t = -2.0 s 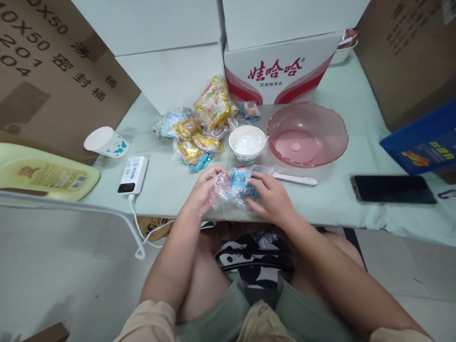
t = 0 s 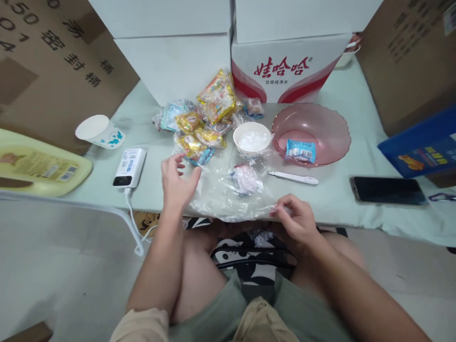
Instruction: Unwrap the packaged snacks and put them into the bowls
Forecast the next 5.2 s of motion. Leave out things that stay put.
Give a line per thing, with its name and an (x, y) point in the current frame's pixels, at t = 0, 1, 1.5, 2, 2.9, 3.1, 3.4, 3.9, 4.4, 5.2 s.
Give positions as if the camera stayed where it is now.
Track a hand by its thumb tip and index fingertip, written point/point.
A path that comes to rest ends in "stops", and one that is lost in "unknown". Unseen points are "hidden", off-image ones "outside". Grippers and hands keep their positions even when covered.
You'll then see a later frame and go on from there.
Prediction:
clear plastic wrap: (227, 192) (240, 183) (243, 183) (239, 185) (237, 199) (239, 198) (242, 195) (249, 192) (242, 181) (245, 197)
left hand: (202, 172)/(192, 162) (203, 185)/(197, 165) (214, 175)/(204, 162) (208, 174)/(200, 167) (228, 182)/(218, 172) (229, 185)/(218, 171) (228, 183)/(220, 163) (223, 172)/(228, 175) (237, 181)/(228, 172) (229, 175)/(231, 182)
right hand: (272, 206)/(274, 212) (291, 184)/(291, 185) (290, 175)/(288, 179) (277, 189)/(281, 178) (252, 205)/(252, 174) (245, 196)/(239, 175) (249, 199)/(250, 184) (262, 185)/(270, 187) (250, 189)/(255, 182) (266, 185)/(261, 193)

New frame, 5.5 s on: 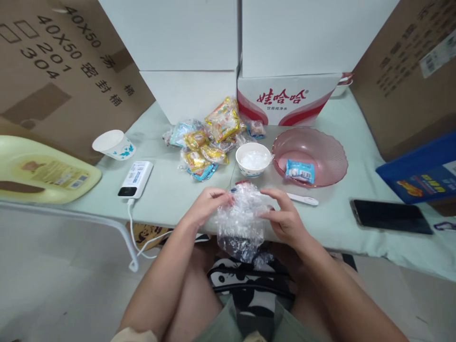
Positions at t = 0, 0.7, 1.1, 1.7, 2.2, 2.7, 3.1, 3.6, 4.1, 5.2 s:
yellow snack packet: (214, 154) (214, 154) (214, 154) (214, 154) (214, 154) (214, 154) (214, 154) (214, 154) (214, 154) (226, 172)
clear plastic wrap: (242, 218) (255, 211) (255, 208) (254, 208) (255, 194) (252, 203) (273, 150) hidden hidden hidden
clear plastic wrap: (214, 154) (214, 154) (214, 154) (214, 154) (214, 154) (214, 154) (214, 154) (214, 154) (214, 154) (226, 172)
white craft knife: (299, 199) (299, 199) (299, 199) (299, 199) (299, 199) (299, 199) (299, 199) (299, 199) (299, 199) (286, 198)
left hand: (235, 196)/(232, 203) (240, 205)/(239, 192) (246, 204)/(245, 200) (230, 193)/(234, 202) (236, 196)/(230, 186) (250, 202)/(250, 195) (222, 180)/(224, 180) (221, 177)/(225, 182) (207, 171)/(213, 181) (218, 174)/(210, 157)
right hand: (268, 208)/(252, 216) (265, 203)/(271, 181) (266, 200)/(265, 202) (282, 197)/(273, 205) (266, 206)/(274, 208) (253, 214)/(262, 198) (271, 161)/(277, 156) (249, 172)/(246, 173) (222, 158)/(216, 153) (295, 207)/(285, 197)

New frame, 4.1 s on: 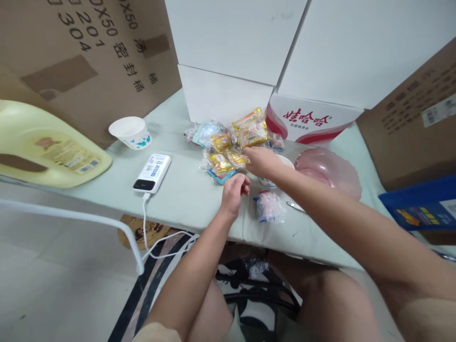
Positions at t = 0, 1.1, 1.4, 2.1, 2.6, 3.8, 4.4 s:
yellow snack packet: (237, 159) (247, 178) (251, 175) (250, 172) (248, 174) (269, 196) (276, 200)
clear plastic wrap: (237, 159) (247, 177) (250, 175) (249, 173) (246, 174) (255, 192) (257, 193)
white craft knife: (296, 206) (299, 210) (306, 214) (265, 192) (299, 209) (339, 226) (339, 226)
left hand: (246, 176)/(248, 185) (258, 180)/(242, 161) (261, 182)/(245, 161) (258, 180)/(243, 161) (254, 172)/(237, 168) (260, 185)/(252, 185) (265, 187)/(254, 186)
right hand: (251, 164)/(244, 157) (314, 220)/(304, 210) (315, 222)/(306, 212) (272, 202)/(264, 196) (308, 216)/(304, 208) (283, 210)/(283, 197) (295, 205)/(290, 207)

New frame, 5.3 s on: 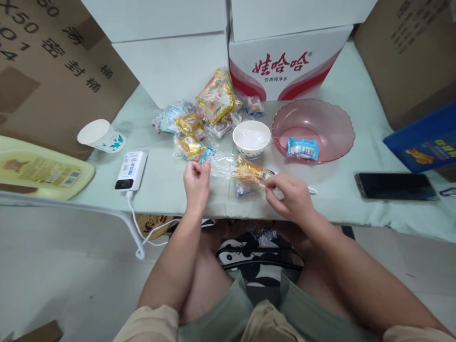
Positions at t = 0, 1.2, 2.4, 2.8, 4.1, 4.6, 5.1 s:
yellow snack packet: (249, 174) (277, 173) (325, 134) (323, 141) stops
clear plastic wrap: (229, 167) (242, 179) (221, 175) (225, 184) (234, 181) (236, 181) (238, 177)
right hand: (266, 189)/(262, 192) (280, 172)/(275, 163) (309, 137)/(320, 118) (278, 159)/(283, 149) (265, 189)/(286, 161) (263, 202)/(288, 162) (272, 182)/(279, 162)

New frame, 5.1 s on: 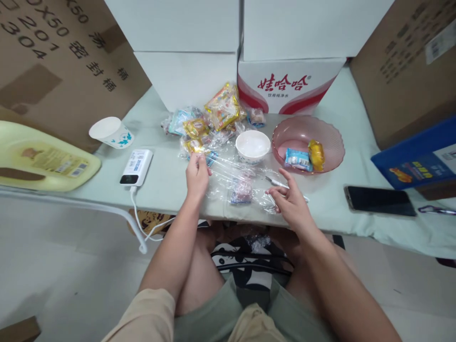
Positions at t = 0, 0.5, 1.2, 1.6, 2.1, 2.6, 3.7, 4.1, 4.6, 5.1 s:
clear plastic wrap: (239, 181) (240, 186) (241, 194) (248, 214) (266, 247) (231, 238) (278, 201) (279, 210) (290, 238) (288, 218)
left hand: (206, 153)/(207, 161) (206, 164)/(210, 172) (214, 189)/(216, 178) (206, 191)/(203, 196) (234, 187)/(228, 186) (237, 202)/(233, 199) (265, 204)/(260, 180) (268, 212)/(270, 212) (278, 226)/(270, 205) (277, 219)/(273, 211)
right hand: (269, 188)/(277, 170) (283, 182)/(280, 168) (291, 189)/(287, 187) (295, 206)/(293, 216) (265, 221)/(261, 208) (243, 238)/(244, 235) (302, 205)/(307, 183) (310, 222)/(306, 221) (315, 213)/(315, 205) (302, 218)/(310, 200)

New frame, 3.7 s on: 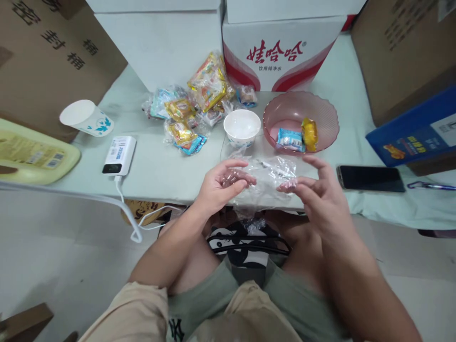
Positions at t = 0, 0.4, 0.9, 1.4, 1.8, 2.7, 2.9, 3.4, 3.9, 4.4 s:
clear plastic wrap: (265, 182) (266, 193) (276, 219) (276, 200) (270, 198) (282, 213) (279, 213) (278, 210) (240, 180) (233, 182)
wrapped pink and blue snack: (229, 174) (229, 174) (229, 174) (229, 174) (229, 174) (230, 175) (233, 177) (209, 147) stops
left hand: (251, 186)/(247, 162) (255, 195)/(258, 194) (265, 207)/(257, 187) (264, 201)/(261, 194) (254, 182)/(250, 177) (233, 168)/(236, 150) (236, 188)/(241, 177) (204, 162)/(212, 148) (243, 183)/(243, 176) (236, 176)/(239, 170)
right hand: (289, 185)/(296, 163) (297, 201)/(293, 201) (302, 192)/(303, 184) (290, 199)/(299, 180) (291, 197)/(289, 191) (289, 219)/(295, 207) (286, 218)/(292, 215) (286, 215)/(293, 215) (243, 192)/(258, 190) (240, 175)/(247, 170)

